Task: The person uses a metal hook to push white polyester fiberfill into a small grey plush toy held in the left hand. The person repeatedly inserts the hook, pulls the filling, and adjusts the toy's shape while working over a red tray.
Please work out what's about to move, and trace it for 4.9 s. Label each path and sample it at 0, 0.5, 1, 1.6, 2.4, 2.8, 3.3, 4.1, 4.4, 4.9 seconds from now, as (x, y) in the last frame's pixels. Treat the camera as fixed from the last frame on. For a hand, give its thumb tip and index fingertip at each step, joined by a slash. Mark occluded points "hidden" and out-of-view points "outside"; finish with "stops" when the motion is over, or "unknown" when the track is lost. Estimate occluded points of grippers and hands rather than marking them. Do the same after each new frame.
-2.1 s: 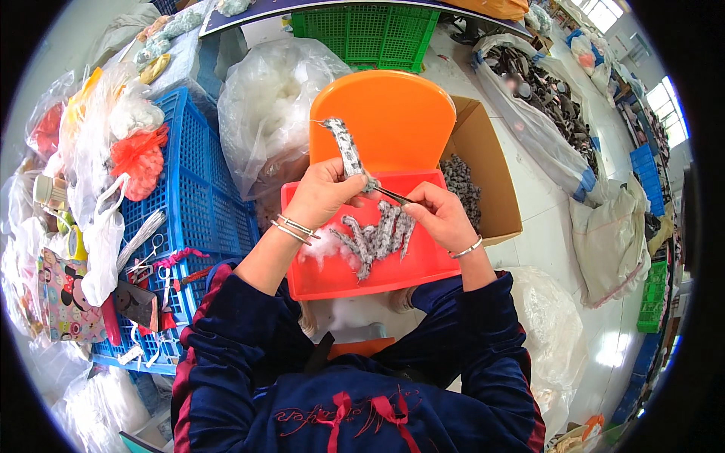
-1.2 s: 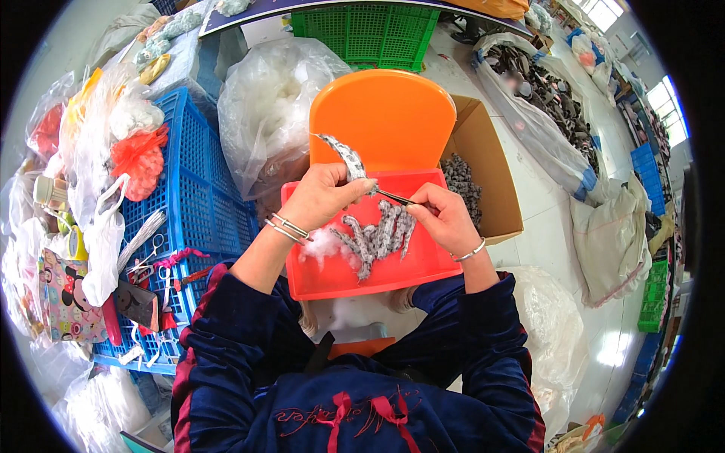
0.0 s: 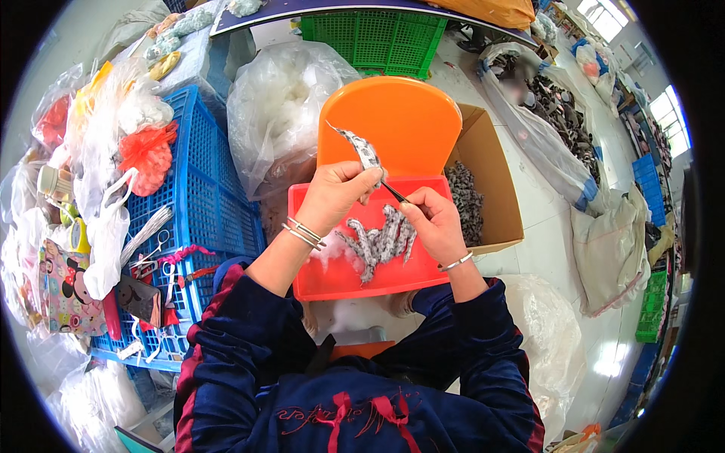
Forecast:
grey spotted plush tube: (365, 153) (367, 151) (338, 136) (330, 136) (376, 189) (356, 171) (358, 160) (361, 167) (345, 152) (352, 158)
metal tweezers: (398, 196) (402, 197) (376, 257) (345, 231) (399, 190) (413, 192) (413, 190) (406, 201) (410, 202) (408, 207)
white fiberfill tuft: (335, 248) (335, 248) (335, 248) (327, 243) (388, 219) (394, 209) (398, 209) (394, 200) (391, 190) (390, 199)
pile of grey plush tubes: (382, 240) (382, 240) (378, 237) (410, 239) stops
left hand: (377, 172)/(378, 183) (393, 180)/(397, 186) (361, 149)/(359, 162) (356, 149)/(351, 164) (379, 221)/(368, 226) (369, 202)/(361, 208) (377, 183)/(382, 188) (376, 185)/(383, 190) (368, 168)/(371, 181) (375, 182)/(375, 190)
right hand: (404, 207)/(406, 210) (402, 203)/(402, 205) (391, 254)/(398, 249) (350, 241)/(355, 225) (395, 216)/(393, 204) (407, 219)/(405, 210) (402, 216)/(397, 206) (417, 211)/(422, 206) (424, 213)/(427, 213) (419, 216)/(425, 216)

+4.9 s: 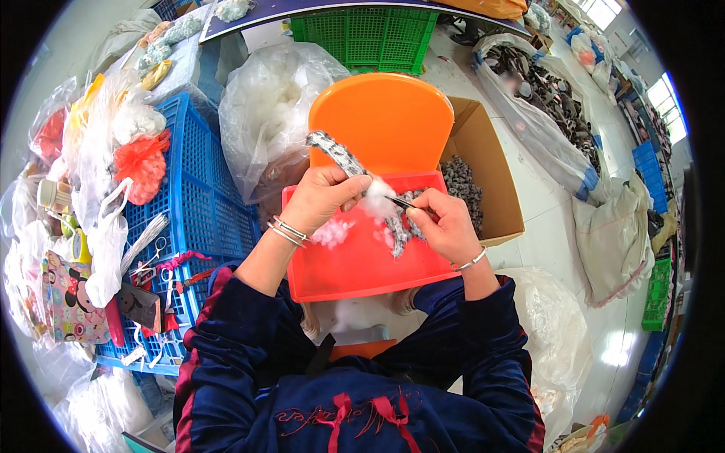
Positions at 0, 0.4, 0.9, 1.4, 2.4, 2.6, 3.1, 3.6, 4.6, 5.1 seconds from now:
grey spotted plush tube: (341, 157) (354, 164) (363, 178) (367, 183) (371, 185) (347, 169) (388, 208) (435, 187) (490, 177) hidden
metal tweezers: (401, 204) (398, 205) hidden hidden hidden (388, 201) (405, 181) (476, 149) (517, 151) (392, 206)
white fiberfill tuft: (378, 197) (390, 203) (386, 212) (378, 213) (379, 213) (366, 193) (369, 246) (357, 268) stops
left hand: (365, 180)/(366, 188) (383, 188)/(389, 192) (385, 191)/(390, 196) (376, 184)/(379, 193) (378, 185)/(385, 193) (354, 167)/(364, 178) (397, 221)/(393, 238) (391, 226)/(393, 228) (358, 239)/(352, 238) (349, 227)/(345, 224)
right hand: (412, 213)/(418, 213) (398, 211)/(400, 214) (396, 213)/(398, 215) (394, 213)/(397, 215) (391, 209)/(393, 214) (410, 212)/(411, 213) (396, 206)/(392, 207) (453, 168)/(451, 174) (499, 157)/(499, 161) (396, 222)/(403, 218)

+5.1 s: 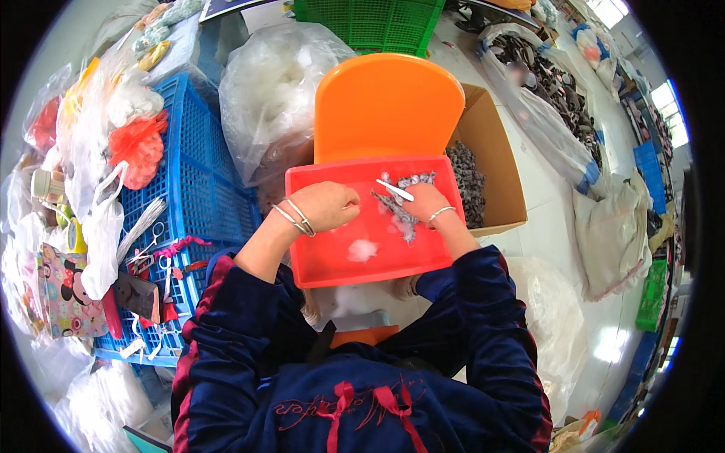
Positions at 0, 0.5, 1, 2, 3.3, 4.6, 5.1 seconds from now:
metal tweezers: (395, 190) (410, 180) (435, 161) (419, 152) (395, 175) (390, 173) (396, 175)
grey spotted plush tube: hidden (394, 179) (395, 171) (394, 175) (356, 131) (363, 124) (364, 129)
left hand: (354, 210)/(349, 207) (391, 187)/(388, 192) (373, 159)/(377, 174) (399, 210)/(398, 209) (367, 159)/(370, 163) (370, 149)/(376, 156) (387, 158)/(393, 166)
right hand: (400, 206)/(407, 202) (410, 209)/(406, 209) (426, 187)/(424, 187) (398, 177)/(402, 172) (414, 188)/(413, 184) (400, 185)/(395, 187) (402, 183)/(393, 184)

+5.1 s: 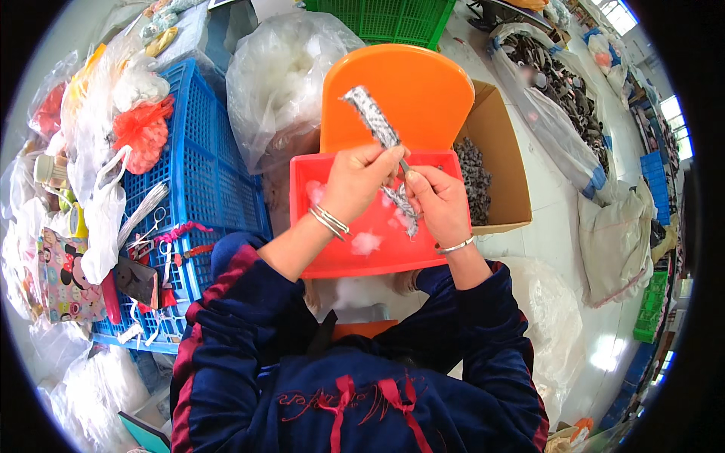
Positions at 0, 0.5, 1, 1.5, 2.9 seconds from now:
metal tweezers: (404, 168) (356, 192) (375, 182) (401, 180) (403, 145)
grey spotted plush tube: (374, 119) (308, 90) (315, 100) (335, 114) (341, 110)
white fiberfill clump: (316, 194) (316, 194) (320, 183) (374, 183) (384, 178)
left hand: (396, 149)/(402, 158) (336, 101)/(341, 110) (336, 104)/(349, 116) (346, 109)/(365, 125) (347, 109)/(371, 119)
right hand: (411, 176)/(401, 177) (370, 196)/(377, 192) (387, 190)/(391, 189) (417, 191)/(419, 187) (411, 167)/(408, 160)

